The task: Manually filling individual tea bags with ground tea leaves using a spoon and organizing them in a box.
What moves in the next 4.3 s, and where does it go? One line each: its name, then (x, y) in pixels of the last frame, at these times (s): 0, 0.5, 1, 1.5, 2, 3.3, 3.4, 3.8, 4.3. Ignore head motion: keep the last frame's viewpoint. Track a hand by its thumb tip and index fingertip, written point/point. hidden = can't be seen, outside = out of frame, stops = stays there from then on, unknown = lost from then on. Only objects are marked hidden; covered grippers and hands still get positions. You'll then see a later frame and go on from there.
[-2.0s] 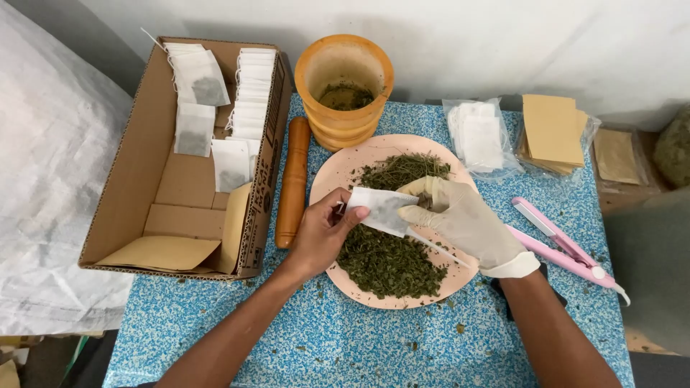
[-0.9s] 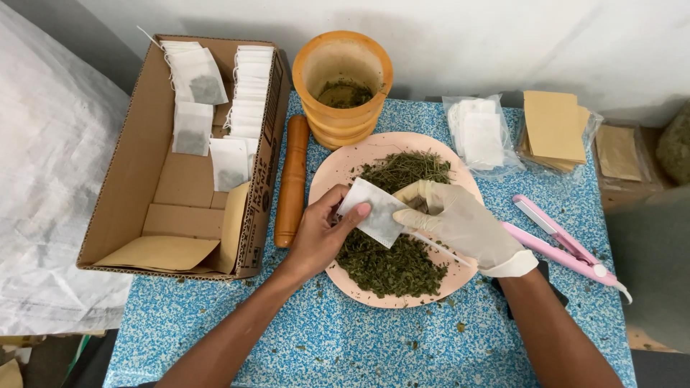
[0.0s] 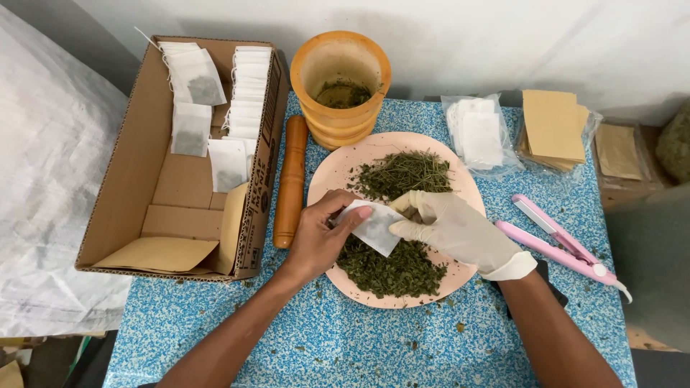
filled white tea bag: (374, 225) (382, 202) (373, 203) (372, 208) (374, 217) (374, 213) (375, 212) (371, 204) (366, 195)
left hand: (367, 206)/(369, 212) (368, 221)/(368, 217) (375, 219)/(377, 203) (375, 220)/(375, 197) (369, 212)/(370, 219) (366, 213)/(371, 216) (367, 208)/(373, 207) (369, 213)/(374, 204) (374, 210)/(374, 200)
right hand: (391, 224)/(386, 218) (381, 222)/(384, 214) (389, 213)/(392, 213) (379, 226)/(385, 219) (378, 220)/(401, 228) (364, 227)/(387, 235) (371, 236)/(398, 241) (370, 225)/(394, 235) (382, 216)/(388, 218)

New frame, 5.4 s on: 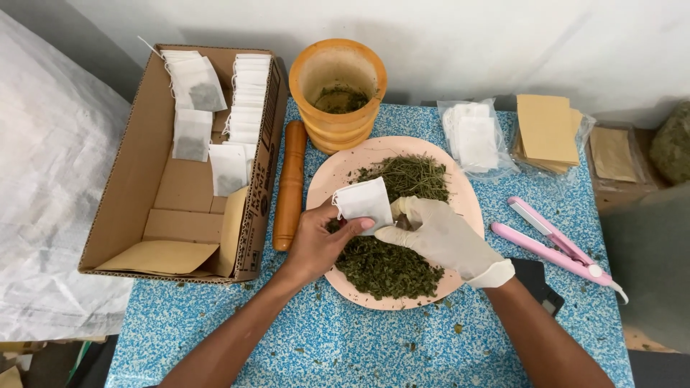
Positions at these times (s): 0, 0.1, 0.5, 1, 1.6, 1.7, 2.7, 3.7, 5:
filled white tea bag: (364, 205) (365, 205) (366, 208) (370, 224) (370, 227) (370, 227) (372, 220) (374, 217) (364, 202)
left hand: (373, 223)/(371, 211) (371, 225)/(370, 212) (370, 221)/(370, 206) (367, 213)/(359, 226) (370, 216)/(363, 223) (369, 217)/(363, 223) (368, 213)/(356, 222) (368, 220)/(348, 228) (367, 216)/(369, 203)

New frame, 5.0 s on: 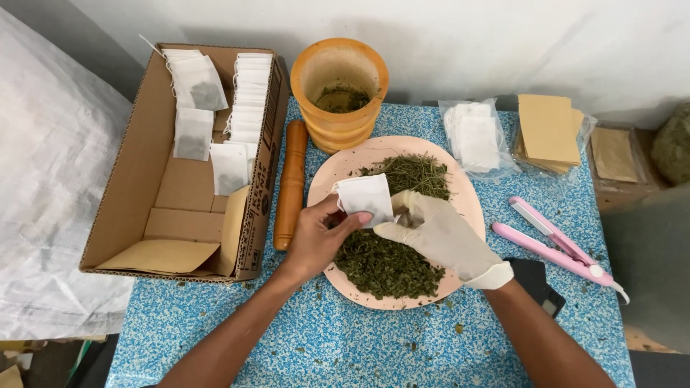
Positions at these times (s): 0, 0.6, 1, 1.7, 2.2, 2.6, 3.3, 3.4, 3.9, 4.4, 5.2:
filled white tea bag: (365, 200) (378, 195) (376, 200) (376, 211) (376, 218) (422, 248) (377, 207) stops
small black digital scale: (533, 286) (533, 286) (533, 286) (533, 286) (533, 286) (533, 286) (527, 285) (530, 284) (512, 268) stops
left hand: (369, 215)/(370, 202) (365, 217)/(368, 222) (373, 215)/(375, 219) (360, 214)/(363, 220) (364, 216)/(364, 225) (398, 246)/(403, 228) (367, 216)/(375, 211) (369, 218)/(372, 219) (368, 213)/(369, 221) (368, 212)/(365, 223) (369, 213)/(362, 225)
right hand: (377, 226)/(382, 216) (377, 220)/(383, 215) (383, 221)/(391, 221) (381, 227)/(390, 231) (381, 218)/(388, 223) (428, 251)/(433, 253) (498, 263)/(498, 245) (512, 300)/(525, 248) (492, 284)/(520, 236) (504, 298)/(539, 266) (519, 292)/(547, 262)

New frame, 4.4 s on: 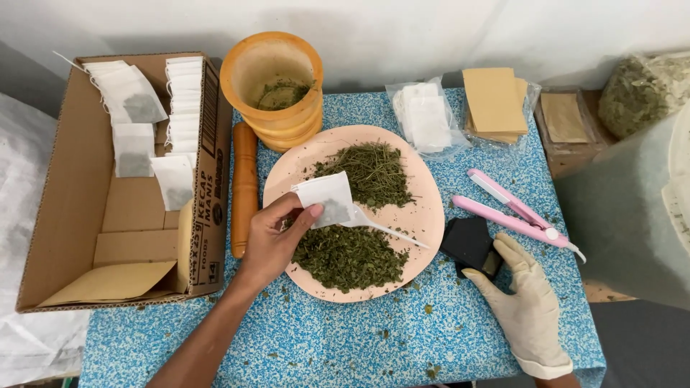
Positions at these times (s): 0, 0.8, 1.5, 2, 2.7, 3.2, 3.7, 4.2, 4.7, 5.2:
filled white tea bag: (326, 200) (327, 200) (330, 200) (331, 202) (343, 218) (465, 240) (459, 239) (460, 238) (432, 227) (225, 184)
left hand: (317, 211)/(317, 222) (319, 211)/(314, 225) (317, 209)/(322, 220) (318, 210)/(320, 213) (329, 221)/(335, 217) (323, 224)/(328, 211) (322, 222)/(328, 208) (323, 220)/(328, 209) (339, 235)/(343, 210) (216, 188)/(209, 171)
right hand: (468, 275)/(497, 239) (482, 268)/(504, 235) (462, 180)/(461, 168) (486, 187)/(479, 179) (362, 209)/(361, 202) (484, 233)/(493, 240) (480, 231)/(494, 221) (464, 232)/(454, 200) (433, 228)/(442, 231) (232, 174)/(235, 167)

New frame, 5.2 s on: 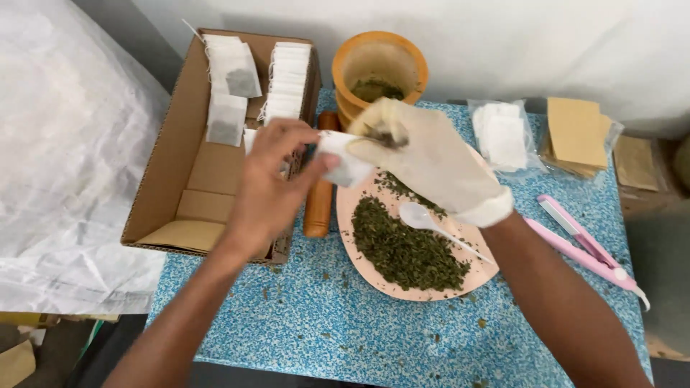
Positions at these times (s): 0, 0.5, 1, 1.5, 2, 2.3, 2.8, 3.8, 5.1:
filled white tea bag: (345, 158) (250, 130) (269, 146) (272, 150) (273, 147) (272, 147) (270, 149) hidden (281, 153)
left hand: (332, 162)/(326, 145) (239, 132)/(233, 130) (257, 171)/(249, 164) (258, 178)/(251, 165) (257, 169)/(260, 161) (259, 163)/(267, 148) (271, 160)/(261, 154) (285, 132)/(281, 110) (499, 163)/(505, 159)
right hand: (354, 150)/(355, 145) (253, 110)/(257, 107) (280, 127)/(281, 125) (279, 133)/(281, 120) (270, 129)/(272, 114) (274, 124)/(276, 116) (284, 120)/(285, 123) (369, 185)/(374, 184) (508, 176)/(510, 162)

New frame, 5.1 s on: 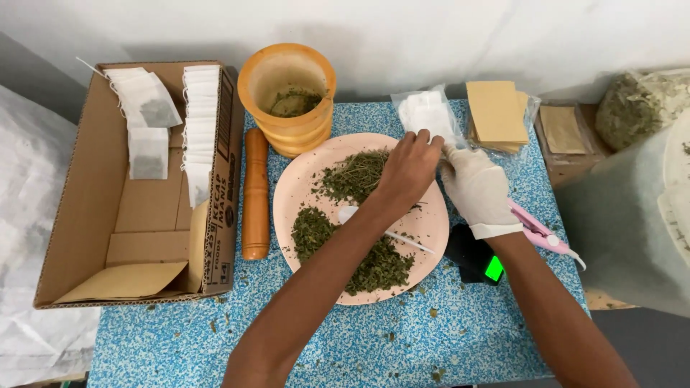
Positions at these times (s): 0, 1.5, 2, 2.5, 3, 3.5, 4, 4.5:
empty white drawstring tea bag: hidden (386, 205) (375, 219) (371, 219) (352, 220) (358, 220) (355, 221) (364, 218)
left hand: (431, 154)/(436, 150) (389, 211)/(385, 194) (351, 216)/(355, 215) (356, 220)/(348, 227) (373, 247)/(367, 243) (368, 237)/(374, 239) (377, 243)/(373, 245) (365, 228)/(364, 229)
right hand: (443, 165)/(443, 151) (402, 196)/(400, 190) (396, 211)/(394, 207) (388, 225)/(399, 226) (367, 253)/(362, 238) (373, 232)/(376, 225) (373, 223)/(387, 236) (380, 227)/(383, 224)

